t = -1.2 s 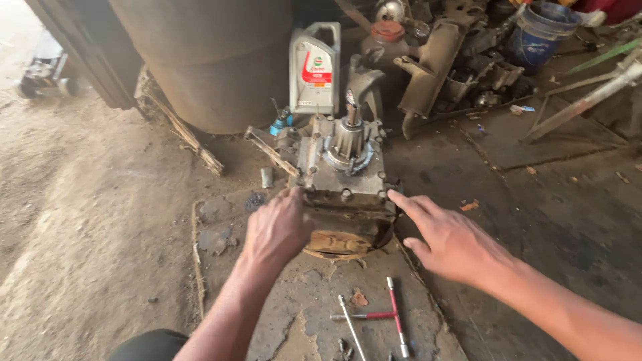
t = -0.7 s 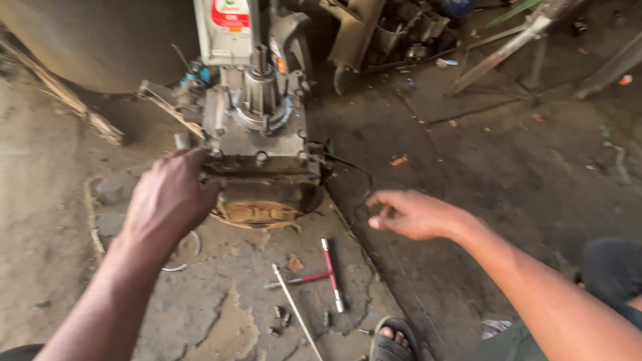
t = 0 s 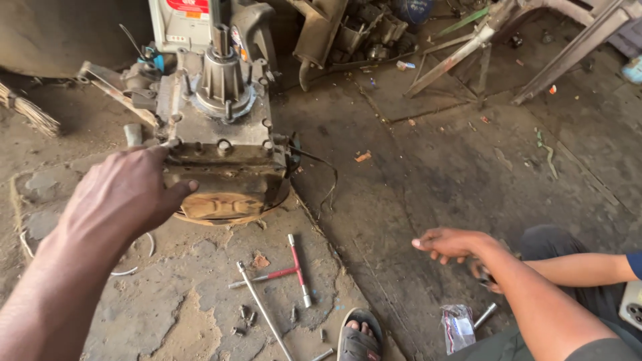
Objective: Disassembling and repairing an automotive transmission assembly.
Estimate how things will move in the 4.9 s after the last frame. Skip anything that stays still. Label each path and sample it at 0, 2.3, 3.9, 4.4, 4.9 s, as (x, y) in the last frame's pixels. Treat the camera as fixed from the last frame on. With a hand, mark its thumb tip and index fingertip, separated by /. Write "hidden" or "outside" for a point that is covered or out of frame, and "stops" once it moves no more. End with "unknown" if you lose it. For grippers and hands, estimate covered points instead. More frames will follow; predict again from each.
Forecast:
long silver T-handle socket wrench: (266, 315) (243, 283) hidden hidden (288, 295)
left hand: (185, 191)/(156, 170) (161, 163)/(199, 168) unknown

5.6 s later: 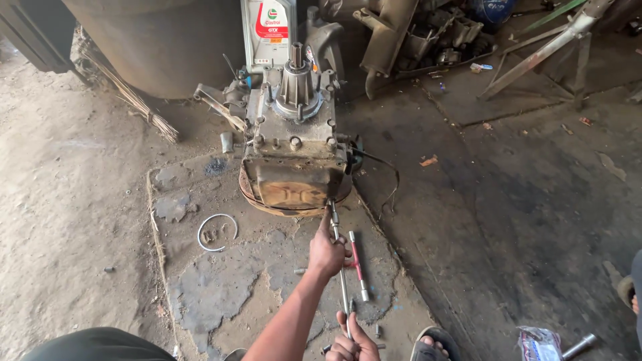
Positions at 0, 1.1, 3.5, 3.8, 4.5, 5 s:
left hand: (340, 244)/(327, 207) (326, 224)/(340, 230) unknown
right hand: (356, 319)/(342, 318) (340, 321)/(328, 319) (330, 284)/(334, 286) stops

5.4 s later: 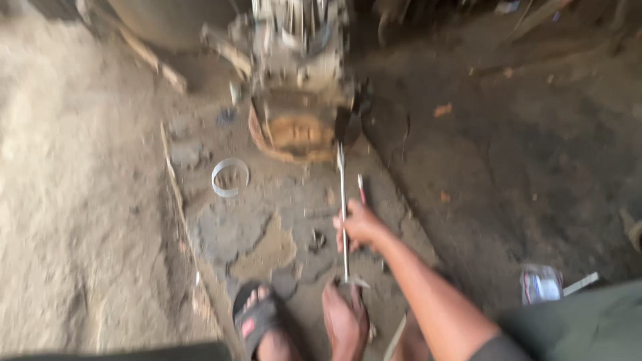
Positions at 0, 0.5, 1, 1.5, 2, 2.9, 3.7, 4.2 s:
left hand: (355, 281)/(329, 281) (342, 271)/(344, 282) (338, 275)/(338, 286) (341, 277)/(318, 284) (345, 286)/(318, 282) (354, 291)/(325, 290) (336, 292)/(346, 306) (273, 246)/(271, 255)
right hand: (335, 221)/(341, 219) (337, 216)/(340, 216) (337, 213)/(341, 216) (337, 213)/(343, 216) (336, 212)/(340, 216) (337, 210)/(339, 215) (338, 207)/(337, 213) (341, 216)/(344, 214)

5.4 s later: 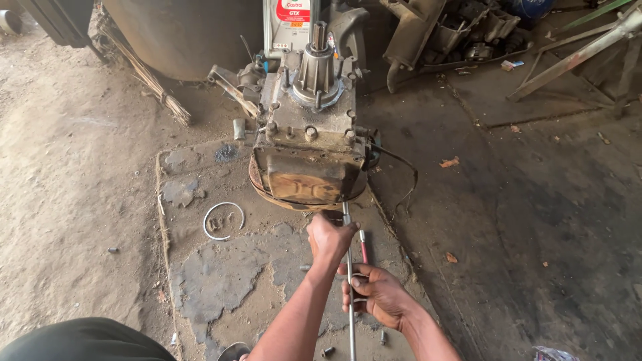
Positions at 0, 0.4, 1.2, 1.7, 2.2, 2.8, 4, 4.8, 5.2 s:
long silver T-handle socket wrench: (350, 281) (346, 280) (339, 285) (338, 284) (336, 284) (348, 286) (348, 311) (338, 288) (331, 290)
left hand: (355, 224)/(332, 225) (350, 216)/(347, 215) (342, 211)/(346, 220) (329, 215)/(343, 223) (332, 214)/(345, 219) (344, 211)/(344, 218) (320, 240)/(314, 231) (328, 207)/(329, 203) (333, 211)/(318, 199)
right hand: (351, 278)/(340, 271) (347, 274)/(340, 271) (339, 294)/(334, 293) (330, 295)/(326, 291) (329, 292)/(324, 286) (337, 298)/(336, 289) (343, 312)/(339, 306) (332, 287)/(332, 279) (329, 282)/(326, 268)

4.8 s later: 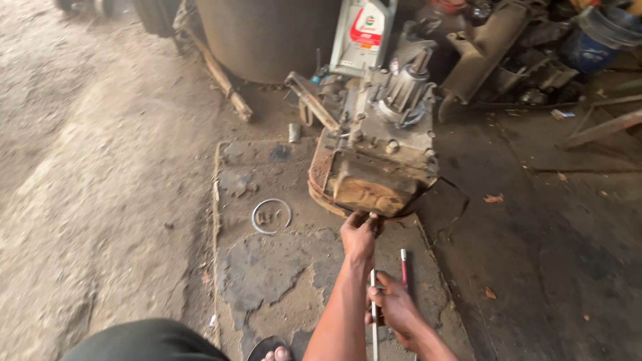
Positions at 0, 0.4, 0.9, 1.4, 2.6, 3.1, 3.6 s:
long silver T-handle socket wrench: (373, 291) (368, 291) (369, 295) (360, 290) (366, 277) (352, 287) (346, 291)
left hand: (373, 214)/(374, 210) (380, 217)/(365, 204) (378, 217)/(368, 223) (374, 209)/(377, 218) (377, 231)/(368, 236) (362, 231)/(372, 232) (359, 227)/(372, 235)
right hand: (370, 288)/(368, 281) (368, 283)/(365, 270) (374, 274)/(363, 263) (336, 335)/(349, 339) (359, 333)/(369, 323) (339, 340)/(347, 352) (335, 355)/(339, 357)

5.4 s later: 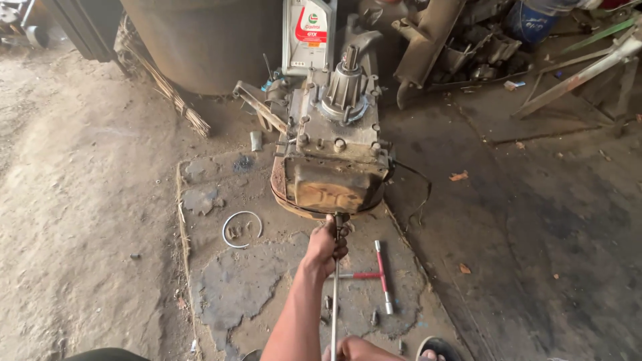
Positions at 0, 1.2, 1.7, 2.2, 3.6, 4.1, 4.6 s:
left hand: (327, 215)/(342, 224) (347, 248)/(339, 248) (342, 256)/(331, 254) (346, 255)/(334, 255) (341, 245)/(340, 249) (345, 248)/(343, 254) (340, 244)/(342, 249)
right hand: outside/(331, 358) (338, 311)/(328, 306) (331, 301)/(327, 304) (332, 308)/(339, 307) (326, 314)/(321, 309) (335, 304)/(329, 300) (332, 310)/(324, 300)

